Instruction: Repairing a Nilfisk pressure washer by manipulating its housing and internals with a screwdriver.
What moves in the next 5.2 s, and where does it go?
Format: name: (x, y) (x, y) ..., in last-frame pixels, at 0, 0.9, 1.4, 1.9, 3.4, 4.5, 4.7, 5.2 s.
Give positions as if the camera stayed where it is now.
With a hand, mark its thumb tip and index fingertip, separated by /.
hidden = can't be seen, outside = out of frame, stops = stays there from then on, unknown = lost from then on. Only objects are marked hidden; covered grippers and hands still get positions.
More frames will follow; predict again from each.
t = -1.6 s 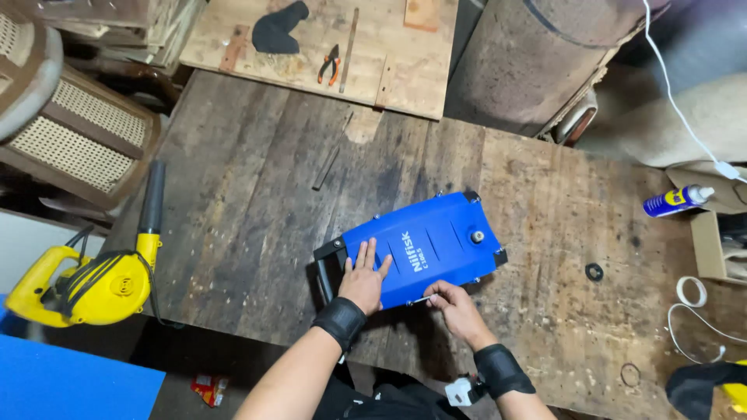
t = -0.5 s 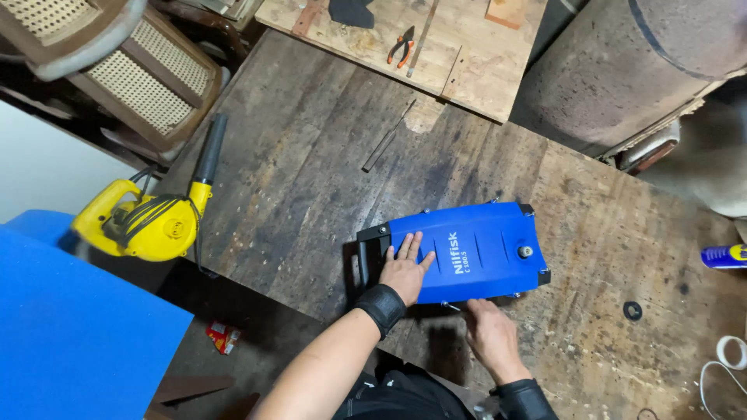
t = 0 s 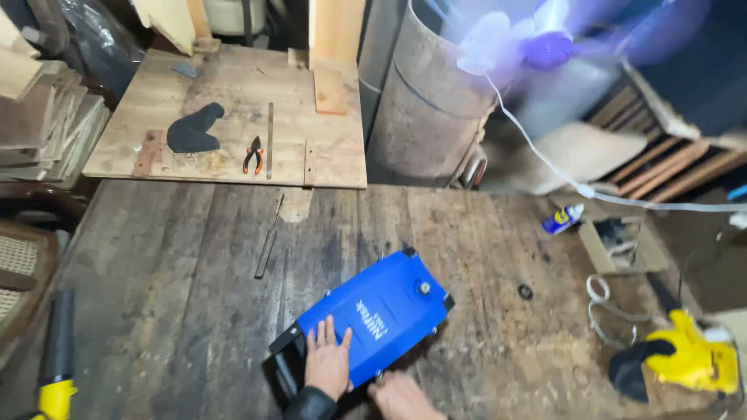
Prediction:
blue Nilfisk pressure washer: (368, 320) (365, 310) (370, 304) (367, 319) (364, 306) stops
small metal hex key: (378, 377) (386, 367) hidden hidden (383, 345) (383, 349) (380, 348) (387, 355)
left hand: (348, 378)/(348, 325) (344, 381)/(344, 320) (339, 379)/(347, 318) (333, 374)/(346, 325) (325, 375)/(342, 318) (326, 376)/(342, 318) (326, 377)/(342, 319) (329, 361)/(343, 319)
right hand: (379, 396)/(379, 394) (402, 374)/(401, 370) (361, 386)/(363, 384) (387, 346)/(387, 344) (385, 326)/(391, 336) (386, 331)/(395, 339) (388, 331)/(397, 336) (398, 338)/(401, 345)

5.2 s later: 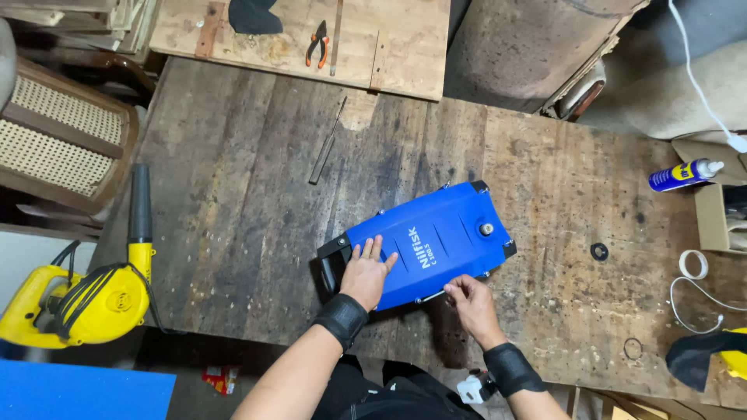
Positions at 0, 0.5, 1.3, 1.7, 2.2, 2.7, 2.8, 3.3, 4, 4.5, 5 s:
small metal hex key: (433, 296) (434, 294) (432, 302) (422, 306) (404, 274) (435, 298) (431, 302) (432, 298) (433, 293) (421, 302) (421, 298)
right hand: (448, 283)/(449, 291) (447, 282)/(449, 289) (446, 309)/(454, 311) (426, 332)/(420, 325) (408, 278)/(409, 274) (454, 312)/(459, 305) (451, 323)/(455, 319) (394, 305)/(394, 302) (442, 289)/(449, 285) (422, 322)/(428, 327) (429, 317)/(430, 318)

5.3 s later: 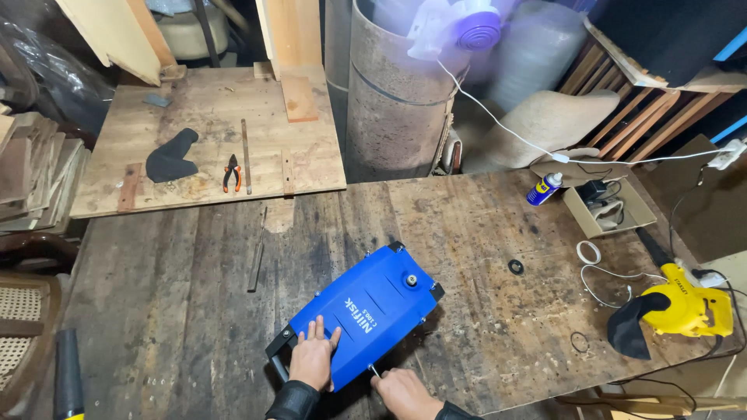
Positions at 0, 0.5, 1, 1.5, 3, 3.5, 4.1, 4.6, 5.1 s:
small metal hex key: (375, 371) (374, 360) (374, 348) (366, 367) (340, 377) (363, 362) (431, 320) stops
left hand: (324, 387)/(338, 327) (325, 383)/(337, 326) (325, 378)/(336, 322) (318, 361)/(328, 325) (319, 380)/(331, 326) (319, 385)/(333, 328) (385, 341)/(368, 285) (394, 341)/(372, 285) (394, 341)/(373, 285)
right hand: (385, 391)/(380, 384) (348, 382)/(346, 380) (376, 338)/(382, 331) (378, 391)/(374, 384) (342, 381)/(348, 374) (355, 358)/(368, 350) (445, 319)/(443, 317) (435, 315)/(432, 314) (437, 315)/(434, 312)

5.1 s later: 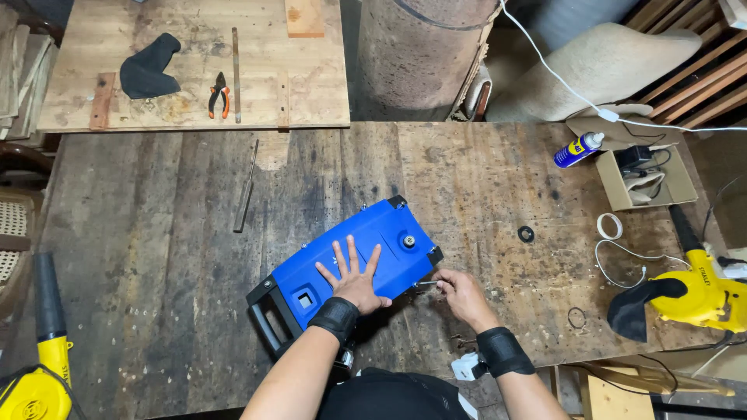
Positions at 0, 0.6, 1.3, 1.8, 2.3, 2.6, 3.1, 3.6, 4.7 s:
small metal hex key: (428, 283) (425, 284) (415, 290) (397, 260) (424, 288) (414, 295) (419, 290) (425, 285) (422, 284)
right hand: (439, 283)/(437, 280) (438, 288)/(433, 284) (423, 312)/(417, 302) (398, 268)/(396, 262) (442, 290)/(440, 283) (428, 324)/(418, 307) (389, 271)/(396, 269) (438, 285)/(443, 280) (427, 263)/(430, 259)

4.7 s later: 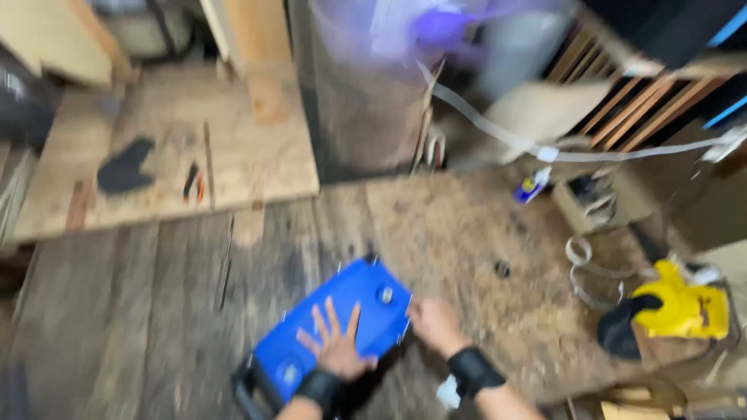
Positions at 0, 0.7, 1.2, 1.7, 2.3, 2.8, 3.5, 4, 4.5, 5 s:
blue Nilfisk pressure washer: (327, 331) (329, 324) (327, 321) (323, 311) (324, 304) (328, 298) (329, 307) (328, 311) (324, 327) (325, 313)
left hand: (377, 360)/(355, 299) (377, 359)/(355, 299) (372, 358)/(350, 299) (366, 353)/(347, 296) (338, 311)/(342, 297) (348, 310)/(342, 293) (347, 314)/(347, 295) (339, 315)/(349, 293) (372, 356)/(351, 297) (367, 354)/(349, 294)
right hand: (406, 307)/(408, 303) (376, 350)/(378, 342) (407, 311)/(412, 309) (375, 351)/(379, 346) (388, 306)/(390, 302) (382, 331)/(383, 326) (383, 300)/(388, 299) (393, 312)/(400, 303) (400, 330)/(411, 320) (397, 333)/(410, 334)

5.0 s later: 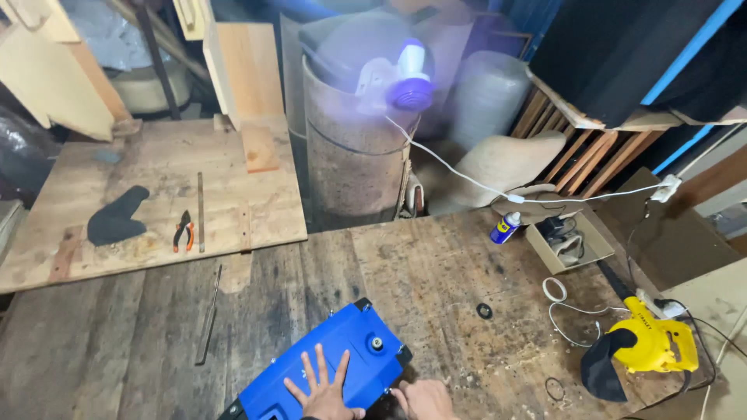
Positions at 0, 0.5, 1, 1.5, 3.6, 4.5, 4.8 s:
blue Nilfisk pressure washer: (321, 373) (318, 391) (317, 391) (310, 411) (295, 374) (315, 395) (314, 394)
small metal hex key: (391, 391) (401, 396) (412, 402) (410, 419) hidden (430, 392) (423, 395)
left hand: (363, 418)/(345, 352) outside/(352, 361) outside/(353, 367) outside/(349, 385) (387, 391)/(381, 389) (397, 409)/(405, 404) (401, 411)/(402, 412)
right hand: (395, 395)/(408, 396) (399, 405)/(399, 405) (418, 398)/(418, 393) outside (430, 400)/(429, 398) (434, 391)/(431, 386) (426, 394)/(425, 389)

